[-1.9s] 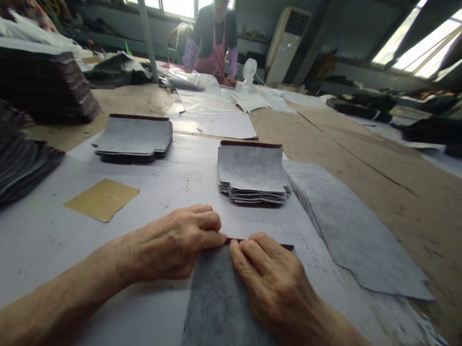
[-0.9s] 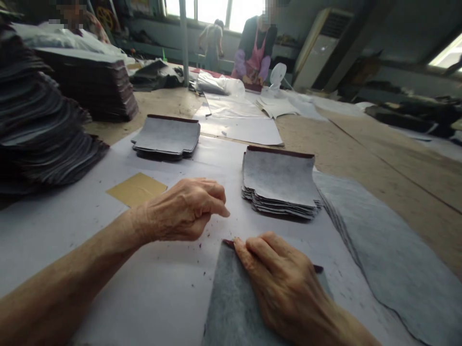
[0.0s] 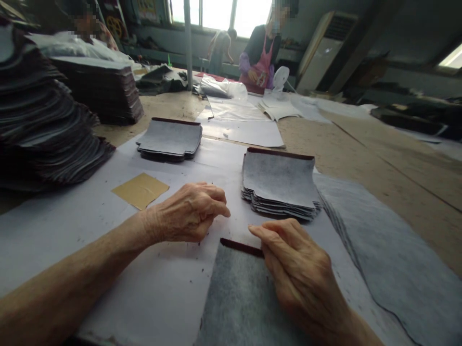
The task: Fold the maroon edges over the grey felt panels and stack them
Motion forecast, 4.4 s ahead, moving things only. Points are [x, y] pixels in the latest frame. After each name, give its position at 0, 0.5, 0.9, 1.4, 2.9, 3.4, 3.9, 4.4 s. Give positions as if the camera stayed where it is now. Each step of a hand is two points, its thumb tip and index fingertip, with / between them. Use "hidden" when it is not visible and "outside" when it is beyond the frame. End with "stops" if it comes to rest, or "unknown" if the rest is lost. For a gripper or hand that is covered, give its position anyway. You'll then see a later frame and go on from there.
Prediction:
grey felt panel with maroon edge: [256, 303] [253, 284] [246, 267] [249, 253] [286, 180] stops
left hand: [216, 212]/[233, 220] [246, 246]/[244, 249] [232, 214]/[224, 224] [228, 208]/[221, 213] [268, 146]/[267, 137] [317, 256]/[343, 250] [321, 262]/[352, 260] [377, 294]/[419, 297]
right hand: [263, 245]/[247, 233] [262, 243]/[256, 250] [279, 232]/[283, 251] [297, 225]/[308, 237] [354, 199]/[348, 207] [377, 260]/[373, 260] outside/[416, 313] outside/[436, 322]

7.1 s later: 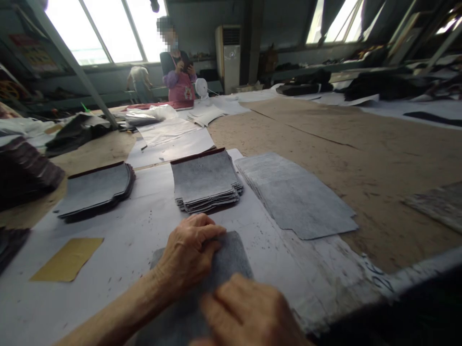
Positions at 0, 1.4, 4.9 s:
grey felt panel with maroon edge: [202, 293] [209, 294] [186, 304]
left hand: [216, 239]/[229, 233] [221, 247]/[238, 244] unknown
right hand: [204, 311]/[207, 315] [258, 259]/[239, 245] [194, 268]/[195, 256]

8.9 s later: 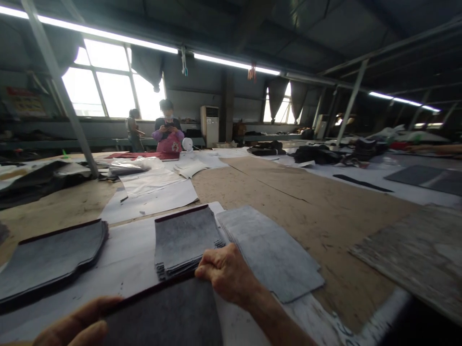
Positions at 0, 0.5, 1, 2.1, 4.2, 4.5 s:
grey felt panel with maroon edge: [166, 322] [172, 278] [191, 238] [187, 235] stops
grey felt panel with maroon edge: [270, 250] [270, 250] [270, 250] [266, 244] outside outside
right hand: [200, 271]/[203, 281] [211, 228]/[204, 261] [221, 238]/[218, 244] [261, 277]/[261, 273] outside outside

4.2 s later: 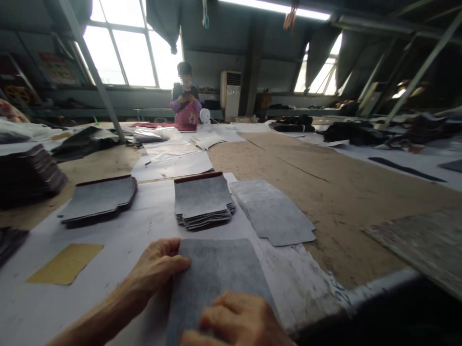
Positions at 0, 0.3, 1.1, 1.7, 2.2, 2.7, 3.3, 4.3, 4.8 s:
grey felt panel with maroon edge: [219, 288] [179, 312] [172, 314] [172, 310] [171, 308] [175, 310] [173, 313] [151, 319] [148, 318]
left hand: [192, 264]/[199, 256] [151, 281]/[155, 281] [197, 259]/[207, 261] [195, 265]/[210, 263] [201, 272]/[212, 268] [199, 269]/[214, 265] [172, 274]/[191, 265] [156, 272]/[175, 263] [152, 277]/[170, 268]
right hand: [200, 337]/[193, 323] [224, 291]/[212, 287] [218, 305]/[201, 290] [216, 305]/[202, 290] [216, 306]/[203, 289] [224, 270]/[210, 261] [217, 281]/[204, 269] [198, 274]/[188, 272] [190, 277]/[180, 265]

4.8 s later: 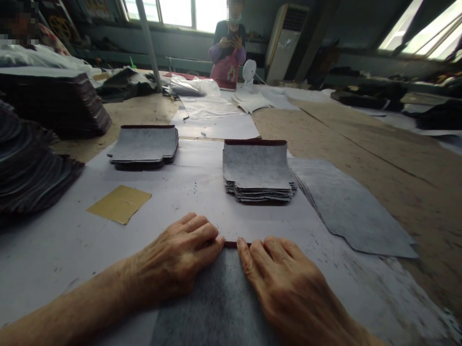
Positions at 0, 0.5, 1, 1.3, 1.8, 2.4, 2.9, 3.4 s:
grey felt panel with maroon edge: [220, 303] [215, 296] [214, 292] [216, 283] [216, 286] [214, 287] [213, 285] [213, 293]
left hand: [212, 249]/[230, 244] [187, 241]/[210, 240] [188, 246]/[202, 251] [177, 242]/[200, 242] [176, 246]/[196, 243] [160, 284]/[185, 265] stops
right hand: [259, 264]/[239, 242] [237, 257]/[219, 245] [219, 258]/[206, 246] [218, 259]/[202, 251] [213, 257]/[196, 239] [217, 255]/[185, 237] [215, 257]/[178, 238] [218, 239]/[194, 231]

